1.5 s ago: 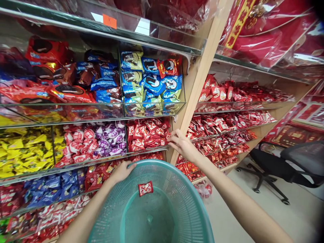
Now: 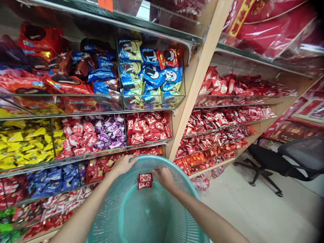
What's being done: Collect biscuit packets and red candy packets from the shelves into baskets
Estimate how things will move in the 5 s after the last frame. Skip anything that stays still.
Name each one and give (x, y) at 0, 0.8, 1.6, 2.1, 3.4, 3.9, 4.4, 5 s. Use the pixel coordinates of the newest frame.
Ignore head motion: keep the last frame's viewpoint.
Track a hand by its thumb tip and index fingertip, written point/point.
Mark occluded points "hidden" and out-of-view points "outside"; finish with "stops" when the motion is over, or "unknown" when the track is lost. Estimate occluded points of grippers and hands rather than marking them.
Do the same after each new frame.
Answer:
teal plastic basket: (147, 204) (149, 195) (150, 202) (150, 201) (151, 193) (151, 194) (150, 198) (148, 204)
red candy packet: hidden (167, 132) (148, 160) (144, 175) stops
red candy packet: hidden hidden hidden hidden hidden (142, 123) (146, 162) (144, 179)
right hand: (154, 171)/(155, 172) (170, 136)/(172, 138) (159, 156)/(160, 159) (150, 168)/(152, 172) (141, 132)/(141, 120) (141, 127)/(144, 115) (150, 158)/(145, 146) (144, 191)/(144, 188)

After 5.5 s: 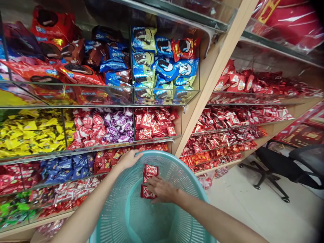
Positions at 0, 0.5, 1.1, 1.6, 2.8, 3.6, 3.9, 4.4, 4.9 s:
teal plastic basket: (152, 201) (151, 200) (154, 189) (155, 189) (153, 198) stops
red candy packet: hidden hidden hidden (172, 126) (148, 188) (143, 191) (145, 185) (149, 189) (148, 187)
right hand: (150, 203)/(148, 189) (150, 195)/(150, 185) (160, 142)/(161, 140) (177, 125)/(176, 126) (158, 184)/(154, 183) (147, 200)/(146, 190) (150, 195)/(149, 185) stops

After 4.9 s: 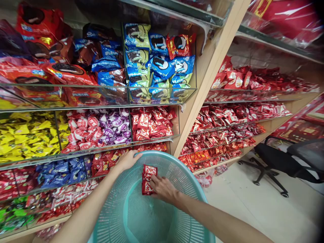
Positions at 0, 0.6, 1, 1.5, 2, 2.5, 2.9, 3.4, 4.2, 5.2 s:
teal plastic basket: (151, 200) (153, 194) (155, 192) (154, 196) (153, 198) stops
red candy packet: hidden hidden hidden (162, 117) (159, 147) (154, 173) (162, 171) (162, 174) (167, 178) (153, 184)
right hand: (152, 196)/(151, 186) (147, 181)/(153, 173) (158, 118)/(164, 118) (156, 117)/(163, 117) (167, 153)/(167, 144) (165, 182)/(161, 171) (166, 167)/(164, 163) (167, 168)/(167, 168) (164, 175)/(162, 171) (158, 184)/(157, 181)

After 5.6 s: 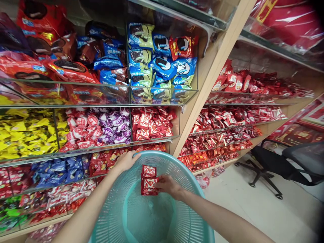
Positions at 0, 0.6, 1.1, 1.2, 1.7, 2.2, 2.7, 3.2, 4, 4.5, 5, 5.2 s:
teal plastic basket: (151, 200) (151, 199) (153, 192) (153, 192) (154, 191) (154, 193) (154, 197) (151, 195) stops
red candy packet: hidden hidden hidden hidden (165, 122) (167, 131) (158, 157) (146, 162) (145, 165) (145, 165) (149, 169) (150, 168)
left hand: (141, 154)/(138, 154) (140, 154)/(138, 154) (139, 154)/(137, 154) (139, 154)/(137, 154) (139, 154)/(137, 154) (139, 154)/(137, 154) (139, 155)/(138, 155) (139, 157)/(138, 161) (141, 163)/(136, 166) (141, 163)/(138, 166) (141, 158)/(141, 161) (140, 157)/(141, 161)
right hand: (154, 185)/(157, 182) (153, 183)/(157, 178) (160, 153)/(162, 152) (161, 139)/(164, 134) (160, 124)/(166, 122) (174, 130)/(166, 135) (162, 154)/(156, 158) (145, 165)/(146, 163) (150, 174)/(147, 166) (148, 168)/(148, 169) (150, 165)/(152, 164) (154, 164)/(157, 165)

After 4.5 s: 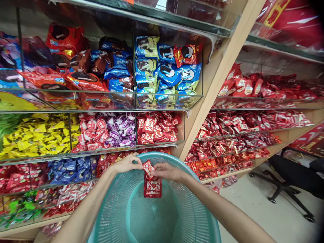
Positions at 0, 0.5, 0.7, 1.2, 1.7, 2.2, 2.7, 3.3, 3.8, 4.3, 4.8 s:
red candy packet: hidden hidden hidden hidden hidden hidden hidden (158, 142) (153, 178) (153, 181) (153, 181)
right hand: (152, 173)/(151, 173) (154, 169)/(156, 168) (158, 169)/(161, 169) (154, 164)/(158, 166) unknown

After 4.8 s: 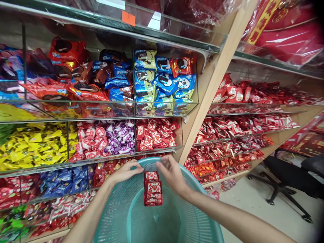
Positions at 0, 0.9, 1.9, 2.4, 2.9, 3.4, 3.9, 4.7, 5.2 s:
red candy packet: hidden (165, 145) (156, 177) (152, 176) (152, 189) (154, 188) stops
red candy packet: hidden hidden hidden hidden hidden hidden hidden (152, 149) (152, 175)
right hand: (158, 163)/(161, 161) (171, 147)/(171, 151) (159, 173)/(163, 177) (147, 173)/(151, 176) (145, 182)/(146, 182) (158, 146)/(156, 145) (142, 133)/(139, 121) (160, 156)/(155, 152) (162, 189)/(158, 182)

